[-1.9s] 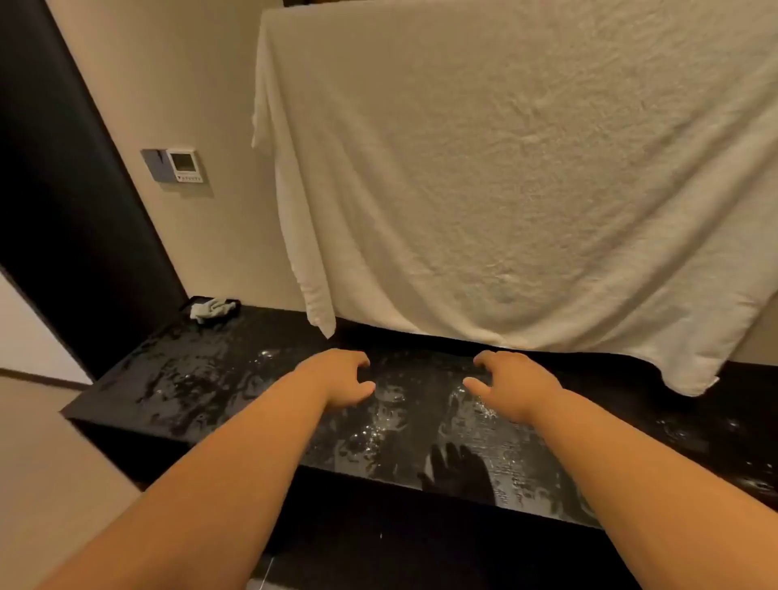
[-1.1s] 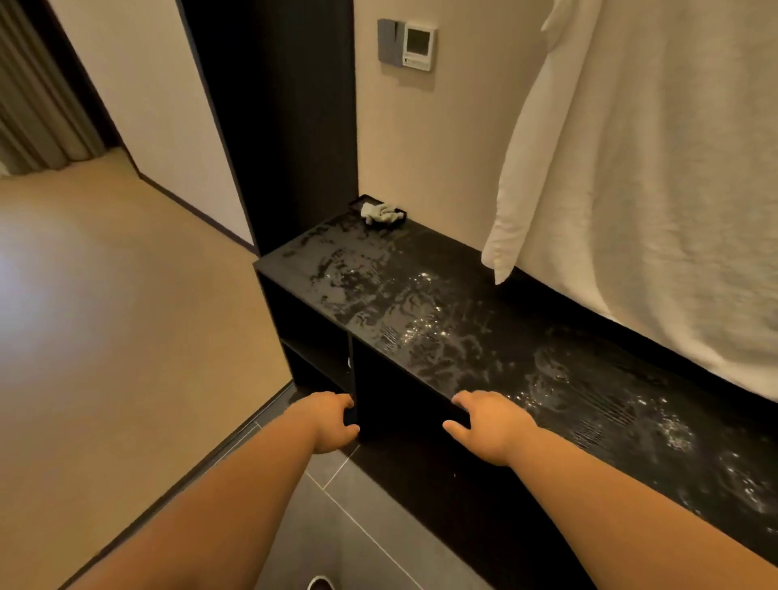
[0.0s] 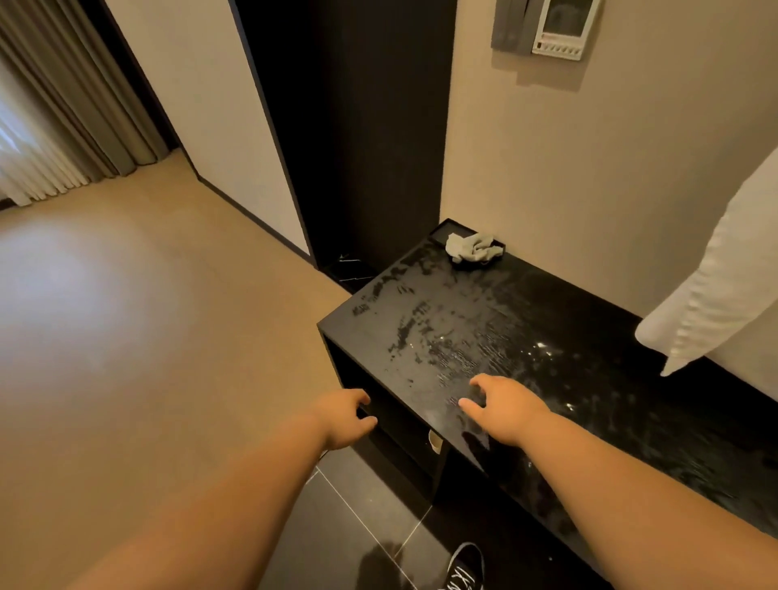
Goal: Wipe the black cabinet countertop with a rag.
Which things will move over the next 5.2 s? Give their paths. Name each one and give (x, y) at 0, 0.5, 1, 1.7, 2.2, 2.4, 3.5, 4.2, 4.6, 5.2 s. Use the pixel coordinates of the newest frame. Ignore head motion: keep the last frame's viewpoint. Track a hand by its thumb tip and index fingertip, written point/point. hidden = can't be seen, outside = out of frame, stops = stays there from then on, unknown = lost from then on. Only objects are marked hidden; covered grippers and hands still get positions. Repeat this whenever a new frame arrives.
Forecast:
light gray rag: (472, 248) (472, 248) (472, 248) (468, 246) (460, 249) (450, 250) (369, 317) (369, 337) (349, 314) (356, 321)
left hand: (373, 417)/(364, 399) (397, 320)/(389, 313) (401, 266)/(402, 260) (419, 260)/(423, 255) (414, 259)/(420, 254) (407, 263)/(413, 258) (330, 316)/(335, 315) (304, 332)/(328, 313) (299, 332)/(320, 315) (307, 334)/(330, 311)
right hand: (460, 398)/(472, 378) (467, 319)/(479, 313) (456, 279)/(471, 284) (449, 260)/(469, 253) (458, 245)/(469, 255) (452, 245)/(463, 255) (371, 310)/(373, 319) (347, 336)/(378, 323) (323, 313)/(343, 297) (329, 323)/(350, 308)

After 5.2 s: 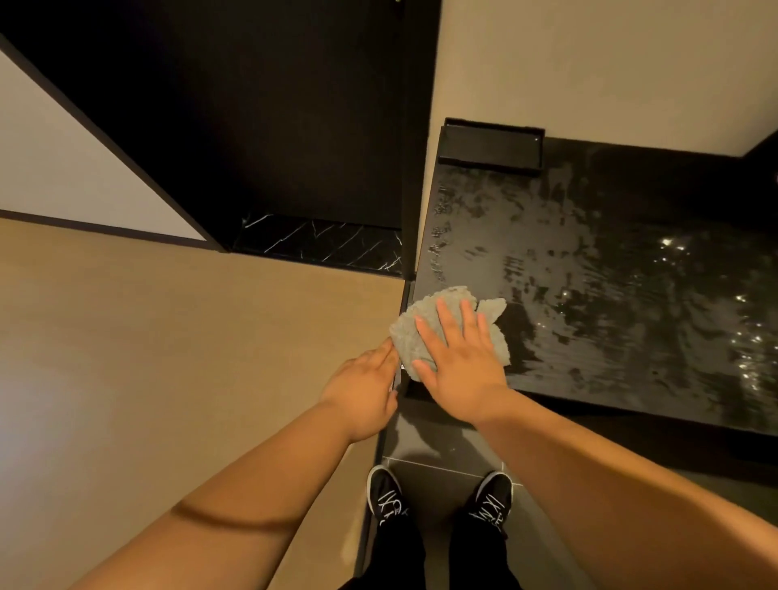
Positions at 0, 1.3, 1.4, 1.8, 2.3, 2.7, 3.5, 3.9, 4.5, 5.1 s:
light gray rag: (449, 332) (474, 274) (471, 276) (449, 272) (456, 267) (471, 258) (471, 277) (492, 258) (477, 225) (466, 221)
left hand: (396, 387)/(399, 337) (440, 318)/(411, 284) (438, 318)/(409, 285) (436, 320)/(416, 328) (433, 318)/(405, 296) (438, 317)/(410, 293) (441, 324)/(417, 294) (441, 317)/(418, 294) (435, 265)/(424, 274) (428, 272)/(422, 273)
right hand: (420, 358)/(424, 317) (449, 300)/(440, 267) (449, 305)/(435, 277) (441, 306)/(414, 286) (444, 301)/(422, 277) (455, 287)/(439, 258) (453, 312)/(441, 279) (465, 279)/(466, 247) (452, 248)/(449, 218) (447, 243)/(436, 222)

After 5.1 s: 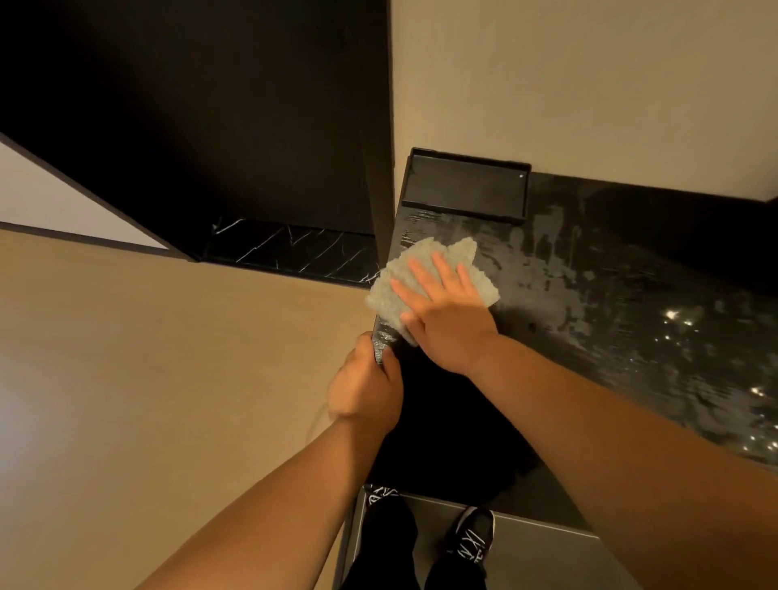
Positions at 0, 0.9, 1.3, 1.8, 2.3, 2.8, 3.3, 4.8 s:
light gray rag: (432, 285) (424, 259) (437, 257) (441, 275) (448, 264) (448, 248) (445, 248) (522, 254)
left hand: (384, 349)/(380, 344) (386, 350)/(381, 344) (387, 346)/(374, 336) (388, 347)/(373, 335) (396, 306)/(383, 317) (401, 303)/(382, 307) (399, 303)/(381, 307) (400, 300)/(381, 287)
right hand: (409, 313)/(397, 282) (397, 287)/(388, 253) (414, 289)/(402, 254) (419, 314)/(407, 277) (424, 304)/(417, 262) (431, 284)/(425, 242) (419, 282)/(421, 237) (486, 279)/(501, 239)

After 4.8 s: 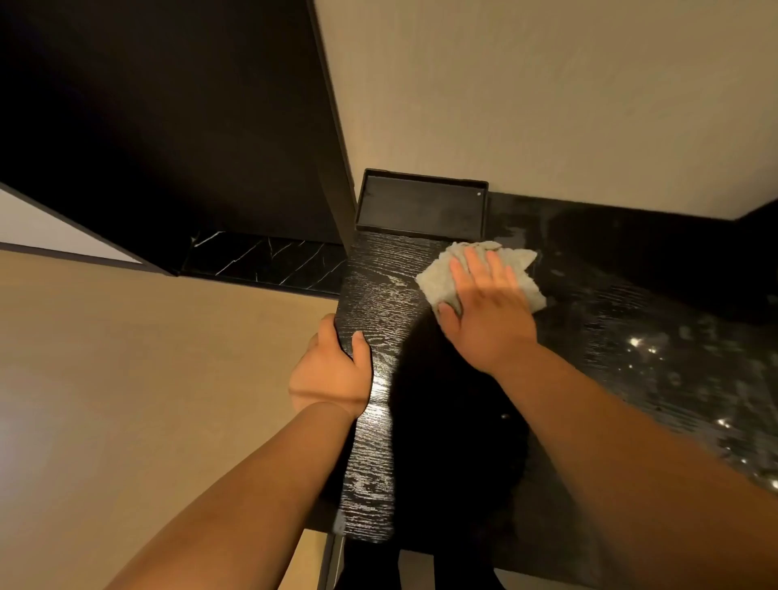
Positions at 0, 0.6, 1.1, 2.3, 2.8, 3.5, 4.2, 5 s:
light gray rag: (480, 279) (467, 281) (473, 289) (478, 362) (493, 381) (502, 484) (545, 505) (545, 508)
left hand: (353, 329)/(336, 314) (355, 330)/(333, 304) (354, 331)/(336, 309) (388, 375)/(372, 323) (394, 416)/(379, 359) (412, 425)/(384, 365) stops
right hand: (444, 305)/(460, 262) (433, 306)/(438, 263) (438, 318)/(441, 270) (432, 383)/(454, 337) (443, 400)/(469, 355) (448, 510)/(473, 451) (492, 529)/(517, 470) (489, 521)/(522, 471)

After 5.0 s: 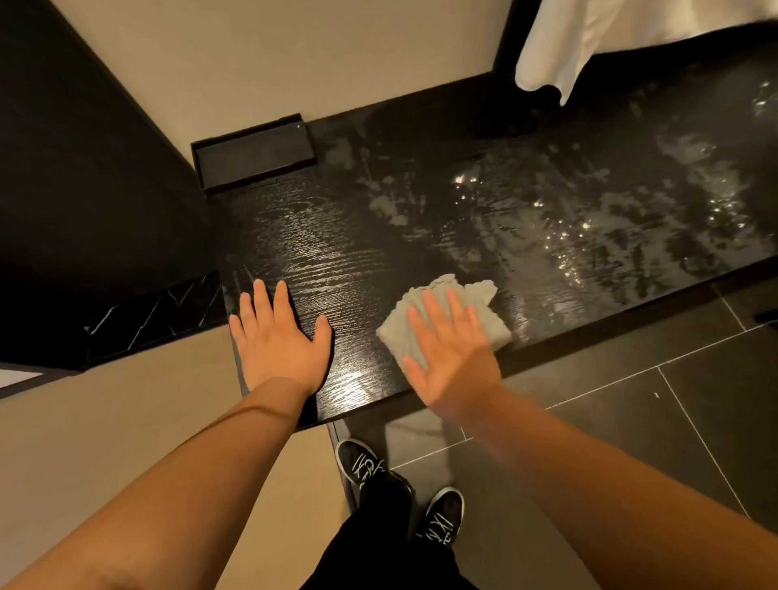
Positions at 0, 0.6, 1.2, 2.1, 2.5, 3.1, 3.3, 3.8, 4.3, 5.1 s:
light gray rag: (444, 321) (429, 309) (439, 283) (410, 239) (423, 210) (386, 230) (388, 207) (384, 182) (374, 180) (357, 143)
left hand: (319, 315)/(277, 283) (318, 314)/(275, 283) (333, 303)/(311, 268) (327, 260)/(306, 227) (328, 263)/(306, 229) (328, 261)/(307, 227) (330, 258)/(308, 224) (312, 216)/(287, 185) stops
right hand: (409, 354)/(418, 307) (402, 345)/(399, 297) (421, 325)/(411, 278) (376, 270)/(389, 232) (387, 239)/(402, 202) (360, 269)/(361, 227) (369, 241)/(363, 203) (366, 217)/(360, 185) (359, 218)/(351, 181) (338, 179)/(331, 151)

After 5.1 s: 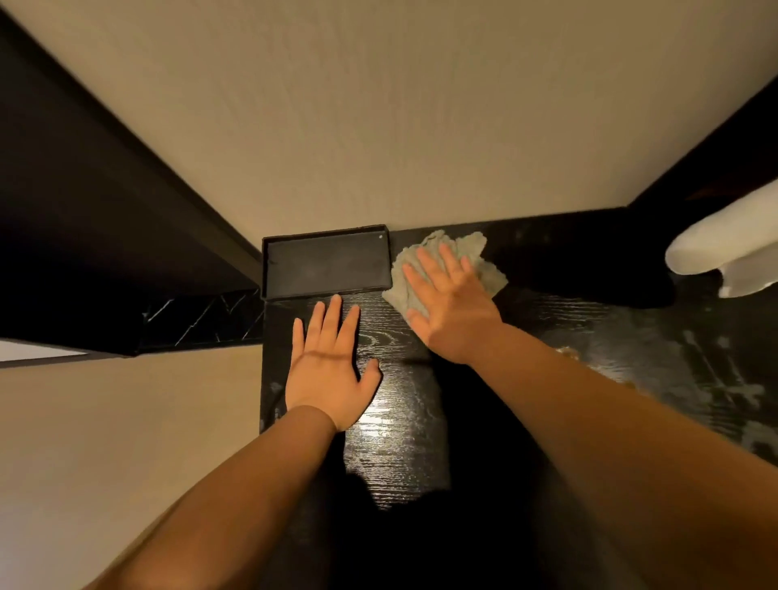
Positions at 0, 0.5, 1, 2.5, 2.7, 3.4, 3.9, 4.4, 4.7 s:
light gray rag: (444, 274) (434, 268) (431, 262) (466, 260) (505, 255) (474, 291) (499, 319) (566, 312) (572, 273)
left hand: (375, 359)/(352, 305) (375, 358)/(353, 304) (375, 356)/(354, 303) (373, 356)/(344, 303) (373, 358)/(346, 300) (373, 359)/(358, 304) (374, 358)/(359, 307) (468, 328)/(447, 282) (468, 322)/(446, 275)
right hand: (412, 315)/(412, 272) (412, 310)/(404, 266) (410, 298)/(400, 252) (442, 297)/(442, 254) (468, 279)/(480, 234) (441, 327)/(448, 277) (462, 351)/(475, 305) (518, 337)/(539, 291) (538, 306)/(544, 264)

